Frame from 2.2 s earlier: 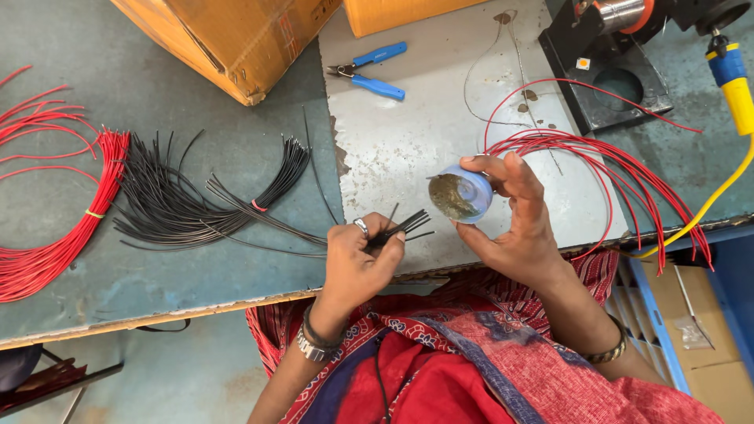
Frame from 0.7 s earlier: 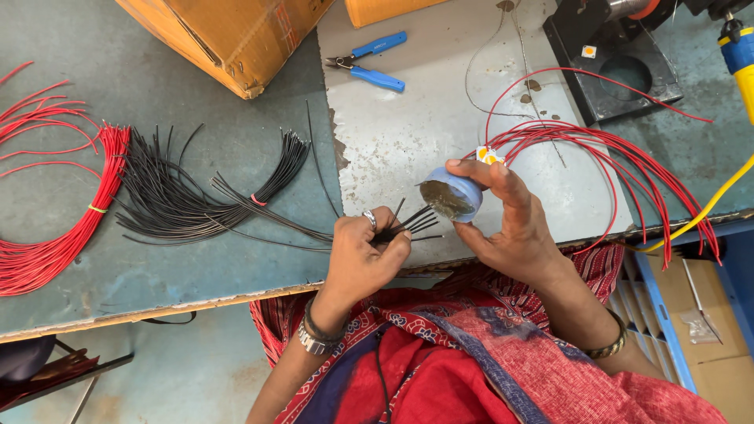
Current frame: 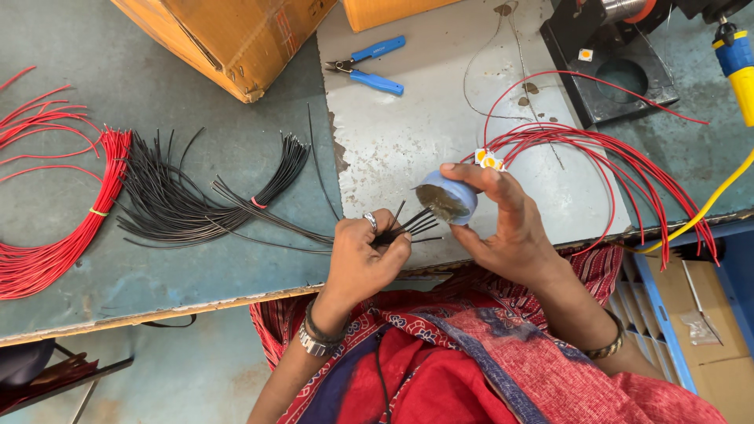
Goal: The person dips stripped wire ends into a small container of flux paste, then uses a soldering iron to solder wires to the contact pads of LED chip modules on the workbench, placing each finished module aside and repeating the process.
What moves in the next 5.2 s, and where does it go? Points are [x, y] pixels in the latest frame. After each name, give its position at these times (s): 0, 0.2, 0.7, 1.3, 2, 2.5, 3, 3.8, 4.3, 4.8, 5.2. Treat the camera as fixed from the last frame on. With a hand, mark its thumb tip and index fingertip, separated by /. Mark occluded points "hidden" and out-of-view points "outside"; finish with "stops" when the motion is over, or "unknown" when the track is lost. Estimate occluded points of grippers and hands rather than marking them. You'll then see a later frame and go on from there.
small blue flux container: [447, 197] [463, 165] [456, 124] [413, 140] [391, 152] [369, 168] [369, 172] [412, 76] [406, 65] stops
small bunch of loose black wires: [317, 237] [298, 223] [267, 204] [266, 203] [249, 209] [251, 202] [258, 205] [5, 126] [269, 152] [270, 145] [281, 125]
left hand: [403, 235]/[390, 241] [398, 221]/[381, 231] [371, 197]/[350, 209] [347, 194]/[332, 205] [336, 194]/[332, 195] [337, 197]/[319, 206] [344, 197]/[321, 209] [118, 30]/[114, 48] [346, 137]/[339, 137] [346, 146]/[344, 143] [353, 135]/[349, 127]
right hand: [450, 219]/[488, 165] [464, 195]/[527, 110] [455, 162]/[524, 45] [414, 168]/[442, 93] [384, 181]/[419, 97] [370, 188]/[377, 136] [375, 192]/[375, 145] [404, 108]/[416, 21] [371, 164]/[371, 120] [380, 148]/[369, 107] [375, 141]/[376, 86]

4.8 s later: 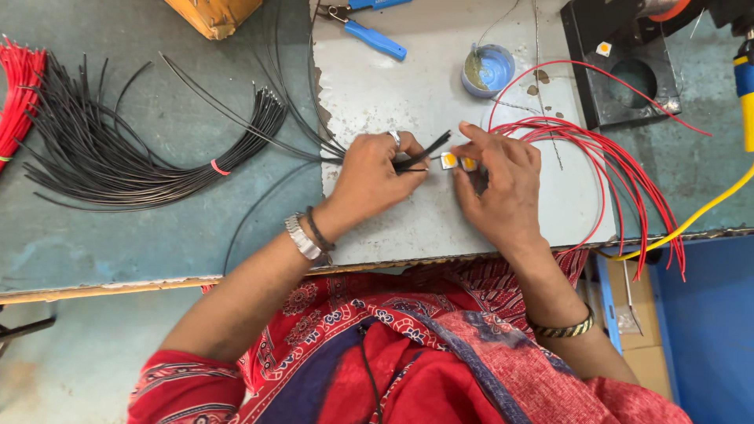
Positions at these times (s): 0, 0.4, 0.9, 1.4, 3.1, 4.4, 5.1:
small bunch of loose black wires: [328, 154] [338, 129] [352, 130] [350, 132] [343, 127] stops
yellow and blue soldering iron: [746, 77] hidden hidden hidden hidden outside [742, 205]
left hand: [423, 166]/[418, 159] [426, 149]/[419, 138] [433, 161]/[437, 145] [431, 167]/[440, 149] [429, 158]/[440, 141] [432, 155]/[434, 145] [434, 155]/[441, 144]
right hand: [460, 170]/[466, 126] [448, 157]/[474, 99] [458, 159]/[508, 100] [456, 161]/[505, 96] outside outside outside/[737, 191]

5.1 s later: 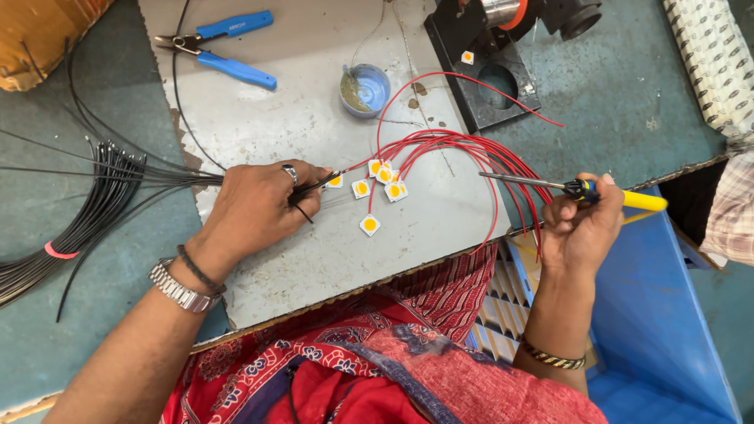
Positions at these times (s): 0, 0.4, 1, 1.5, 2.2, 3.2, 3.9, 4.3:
yellow and blue soldering iron: [590, 192] [585, 192] [580, 193] [580, 190] [589, 186] [480, 181] [455, 181] [450, 184]
right hand: [609, 181]/[583, 183] [586, 176]/[573, 183] [578, 177]/[568, 181] [583, 174]/[572, 179] [609, 174]/[583, 178] [456, 168]/[457, 169] [424, 171]/[430, 171] [418, 174]/[424, 174]

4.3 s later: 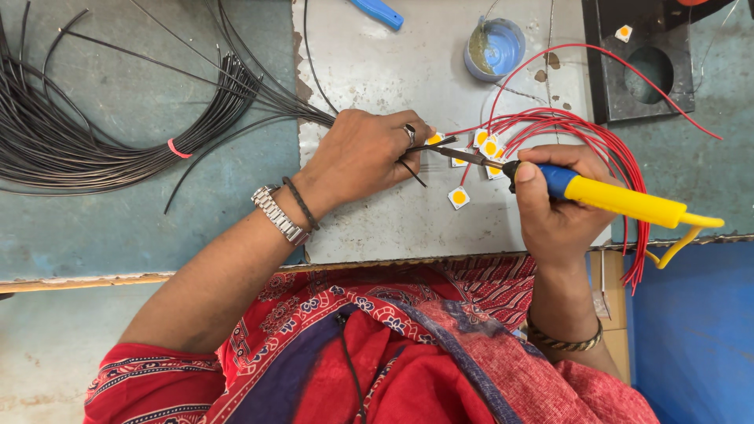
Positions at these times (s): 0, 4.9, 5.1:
small bunch of loose black wires: [317, 114] [351, 108] [344, 136]
yellow and blue soldering iron: [558, 181] hidden [610, 201]
white and yellow LED module: [435, 140] hidden [442, 83]
left hand: [414, 153]/[426, 137] [439, 119]/[443, 89] [446, 156]/[456, 130]

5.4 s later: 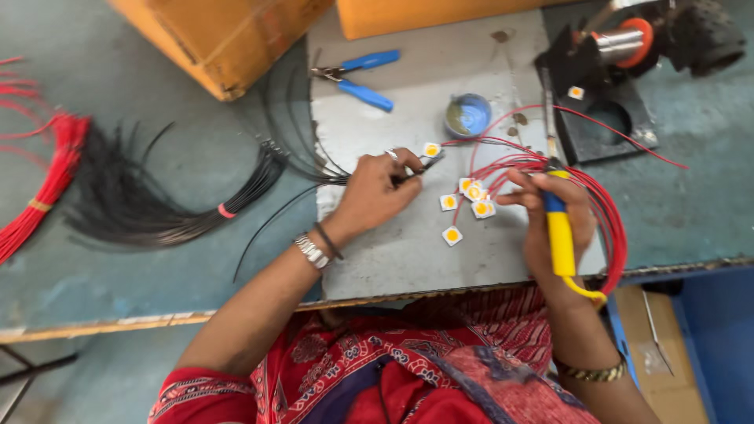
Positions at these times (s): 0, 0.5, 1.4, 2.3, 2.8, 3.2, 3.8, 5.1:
small bunch of loose black wires: [335, 178] [315, 172] [327, 176] [332, 175] [335, 174] [337, 173] [336, 174] [330, 177]
yellow and blue soldering iron: [556, 200] [455, 181] [461, 181] [625, 252] [549, 233] [533, 222] [537, 212] [548, 218]
white and yellow LED module: [449, 201] [429, 194] [421, 193] [425, 194] [429, 191] [429, 188] [428, 192] [424, 196]
left hand: [417, 184]/[417, 171] [391, 191]/[389, 184] [403, 204]/[411, 192] [405, 200]/[420, 188] stops
right hand: [529, 196]/[539, 183] [431, 203]/[438, 169] [425, 204]/[449, 162] [614, 264]/[630, 234] [532, 217]/[535, 216] [509, 207]/[516, 206] [508, 194]/[514, 197] [520, 199]/[525, 200]

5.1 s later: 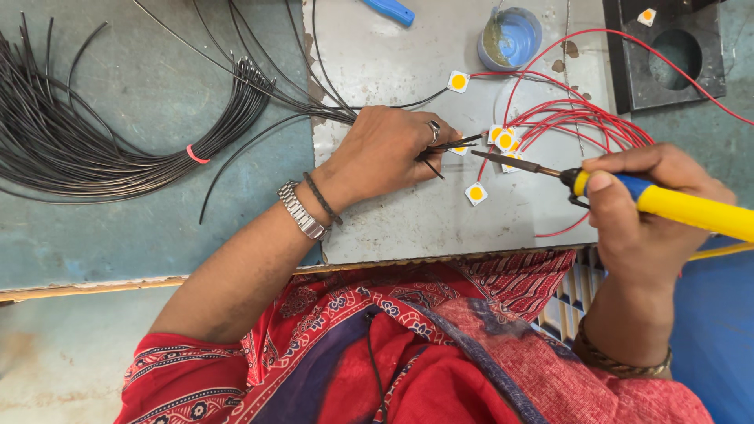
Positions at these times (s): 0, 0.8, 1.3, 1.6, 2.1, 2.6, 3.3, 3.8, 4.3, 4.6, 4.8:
small bunch of loose black wires: [338, 114] [321, 127] [335, 151] [341, 148] [342, 143] stops
yellow and blue soldering iron: [630, 191] [537, 194] [499, 158] [504, 154] [580, 199] [636, 258] [594, 231] [601, 221] [604, 215] [603, 213] [619, 219]
white and yellow LED module: [459, 147] [463, 129] stops
white and yellow LED module: [476, 193] [476, 193] [451, 170] [452, 166] [455, 168] [456, 166] [461, 166] stops
left hand: [432, 154]/[452, 139] [431, 117]/[434, 105] [427, 180]/[428, 171] [432, 188]/[427, 179] [435, 184]/[451, 166] [434, 180]/[453, 165] stops
right hand: [598, 163]/[599, 164] [495, 208]/[515, 180] [463, 178]/[478, 140] [462, 180]/[483, 134] [551, 200]/[578, 162] [627, 242]/[625, 239] [568, 211]/[569, 207] [578, 198]/[578, 199] [577, 195]/[578, 189] [579, 196]/[580, 191] [593, 197]/[593, 193]

